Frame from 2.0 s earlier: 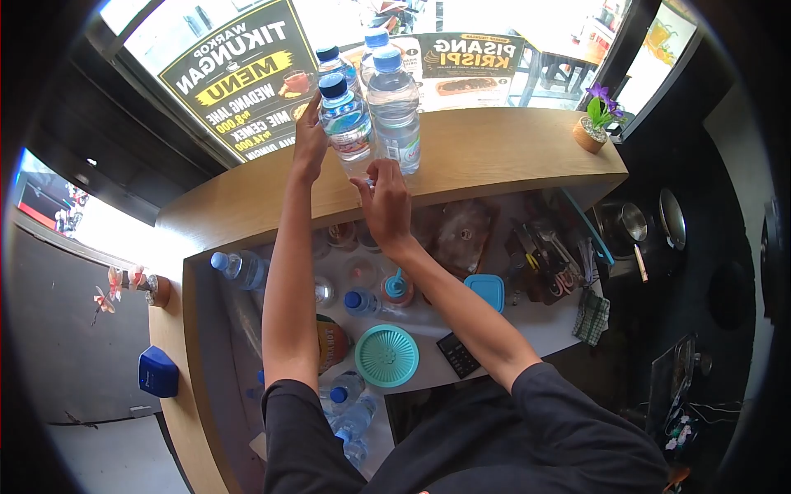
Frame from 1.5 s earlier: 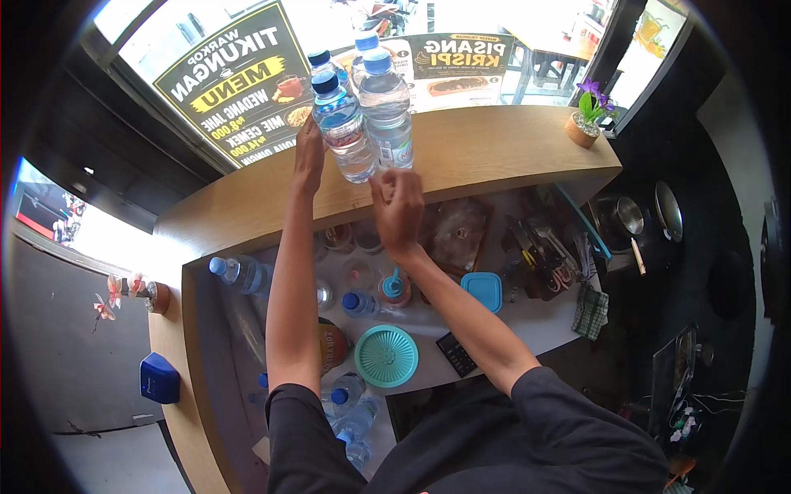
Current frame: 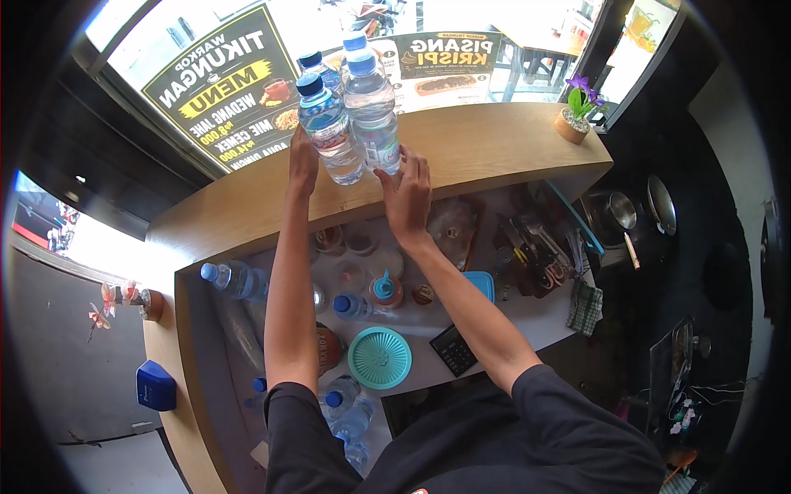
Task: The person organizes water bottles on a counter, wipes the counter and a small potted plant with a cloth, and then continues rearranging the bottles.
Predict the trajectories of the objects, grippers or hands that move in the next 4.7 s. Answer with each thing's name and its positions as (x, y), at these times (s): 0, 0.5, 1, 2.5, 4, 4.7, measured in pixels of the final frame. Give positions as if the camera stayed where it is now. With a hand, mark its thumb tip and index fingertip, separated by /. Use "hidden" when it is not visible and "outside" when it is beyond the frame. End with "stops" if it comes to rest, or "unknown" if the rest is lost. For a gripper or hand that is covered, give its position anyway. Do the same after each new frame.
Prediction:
small water bottle with light blue cap: hidden (353, 445) (353, 445) (368, 444) (293, 109) (289, 109)
left hand: (305, 125)/(316, 117) (281, 211)/(302, 187) (419, 454)/(422, 441) (386, 431)/(345, 444) (299, 110)/(283, 107) (283, 115)/(259, 126)
right hand: (378, 170)/(403, 146) (410, 195)/(424, 175) (405, 375)/(403, 369) (381, 460)/(357, 430) (419, 265)/(416, 245) (431, 274)/(425, 260)

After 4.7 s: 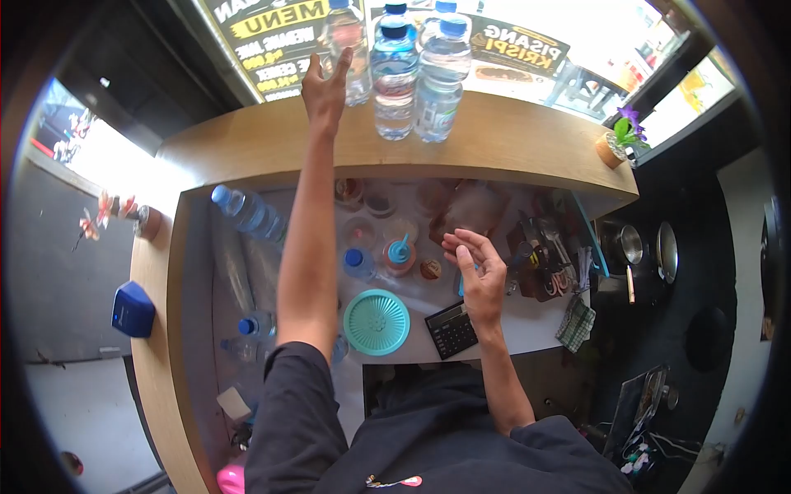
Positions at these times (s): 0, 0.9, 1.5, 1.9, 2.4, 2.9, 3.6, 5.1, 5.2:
small water bottle with dark blue cap: (256, 330) (256, 330) (257, 325) (260, 340) (216, 373) (221, 79) (294, 44) (314, 34) (314, 34)
small water bottle with dark blue cap: (337, 350) (337, 350) (328, 351) (327, 357) (334, 369) (312, 151) (297, 97) (304, 82) (305, 82)
left hand: (348, 53)/(315, 60) (340, 411)/(330, 404) (271, 322)/(238, 327) (274, 326)/(244, 335) (235, 360)/(192, 374) (240, 65)/(200, 54) (300, 53)/(288, 34) (297, 81)/(301, 70) (297, 82)/(301, 71)
right hand: (461, 246)/(457, 231) (344, 381)/(324, 349) (337, 368)/(322, 343) (331, 375)/(319, 345) (334, 395)/(331, 344) (283, 175)/(324, 87) (272, 103)/(310, 53) (310, 125)/(330, 90) (310, 125)/(330, 90)

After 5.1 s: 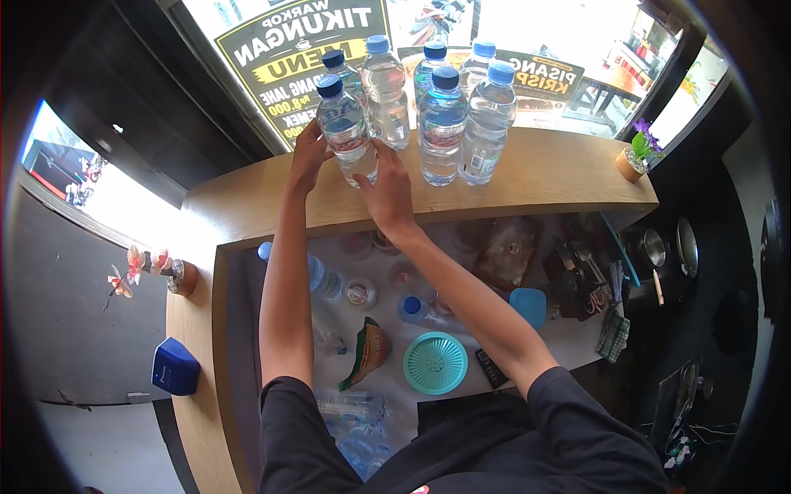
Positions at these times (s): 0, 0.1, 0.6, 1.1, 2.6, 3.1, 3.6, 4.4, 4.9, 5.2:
small water bottle with light blue cap: hidden hidden hidden hidden outside outside outside (402, 152) (387, 142) (389, 145)
left hand: (333, 129)/(334, 116) (333, 130)/(334, 117) (312, 212)/(316, 190) (457, 448)/(438, 432) (400, 493)/outside outside outside (457, 453)/(459, 446) (443, 431)/(448, 424) (439, 433)/(442, 425)
right hand: (357, 176)/(375, 139) (357, 177)/(375, 140) (380, 212)/(398, 180) (434, 421)/(424, 411) outside/(381, 470) outside/(382, 493) outside (379, 196)/(436, 144) (372, 182)/(412, 142) (383, 189)/(418, 152)

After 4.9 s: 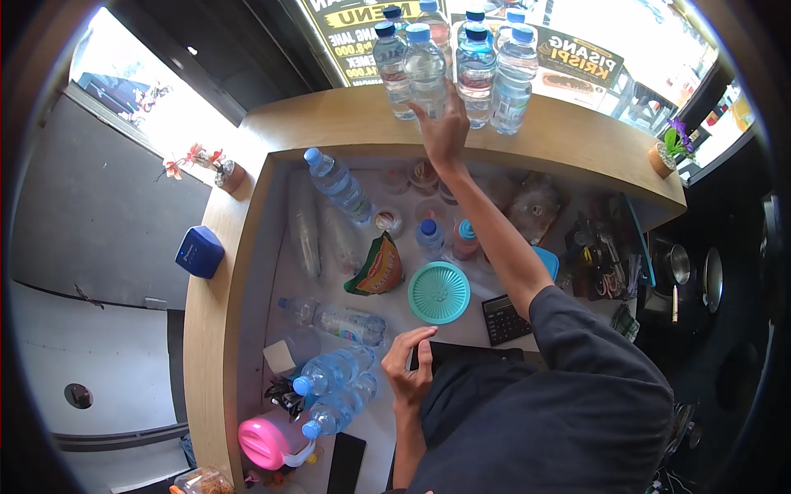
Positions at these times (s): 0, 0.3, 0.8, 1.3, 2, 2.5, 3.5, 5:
left hand: (425, 340)/(431, 333) (421, 343)/(426, 335) (418, 354)/(425, 345) (417, 365)/(421, 357) (428, 364)/(433, 357) (443, 347)/(448, 338) (494, 139)/(470, 112) (350, 397)/(327, 405)
right hand: (410, 106)/(447, 80) (419, 114)/(449, 86) (425, 118)/(435, 102) (436, 107)/(434, 103) (444, 117)/(448, 116) (478, 118)/(493, 108) (524, 123)/(529, 100) (341, 392)/(320, 356)

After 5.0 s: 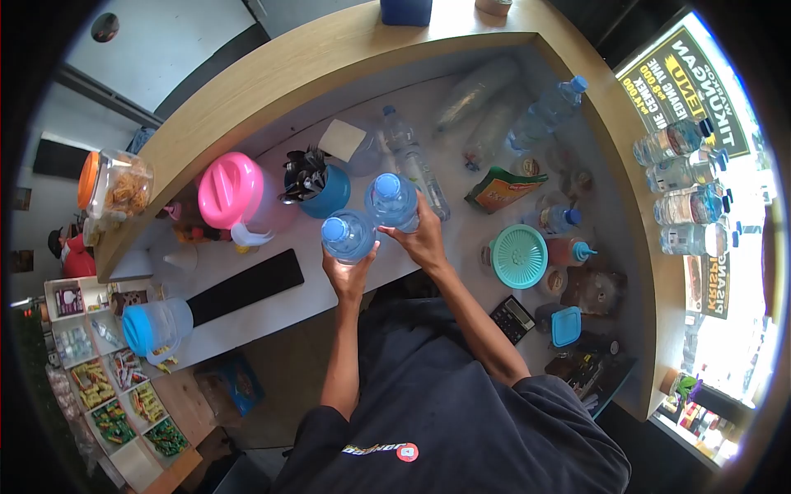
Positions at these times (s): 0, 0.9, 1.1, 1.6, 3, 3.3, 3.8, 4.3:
large water bottle with light blue cap: (393, 203) (529, 137) (641, 113) (684, 77) (670, 87) (673, 91) (680, 96) (678, 98)
large water bottle with light blue cap: (347, 237) (365, 243) stops
left hand: (379, 243)/(346, 225) (377, 307)/(337, 273) (524, 221)/(525, 170) (671, 105)/(673, 69) (645, 102)/(649, 88) (647, 105)/(649, 85) (657, 110)/(659, 95) (655, 112)/(650, 87)
right hand: (379, 230)/(403, 184) (494, 169)/(540, 129) (608, 125)/(647, 114) (679, 63)/(696, 82) (624, 101)/(643, 114) (625, 97)/(644, 114) (627, 103)/(649, 121) (624, 104)/(644, 117)

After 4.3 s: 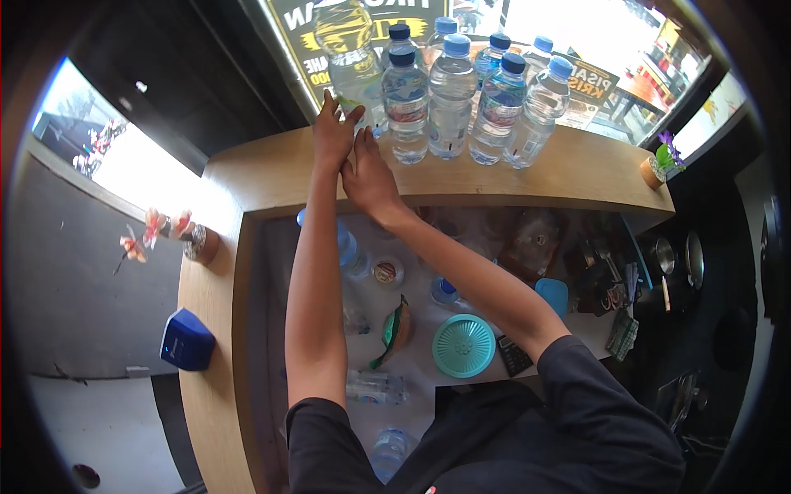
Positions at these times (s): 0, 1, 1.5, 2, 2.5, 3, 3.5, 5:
large water bottle with light blue cap: (391, 454) (391, 454) (375, 459) (331, 464) (279, 254) (336, 106) (339, 104) (350, 92)
left hand: (363, 108)/(332, 93) outside (393, 474)/(368, 476) outside/(332, 491) (307, 365)/(252, 326) (323, 120)/(313, 101) (330, 109)/(322, 93) (362, 151)/(334, 122)
right hand: (342, 161)/(365, 130) (406, 474)/(369, 459) (400, 477)/(372, 469) (383, 493)/(346, 482) (314, 352)/(341, 284) (336, 136)/(351, 98) (346, 119)/(355, 86) (371, 169)/(392, 135)

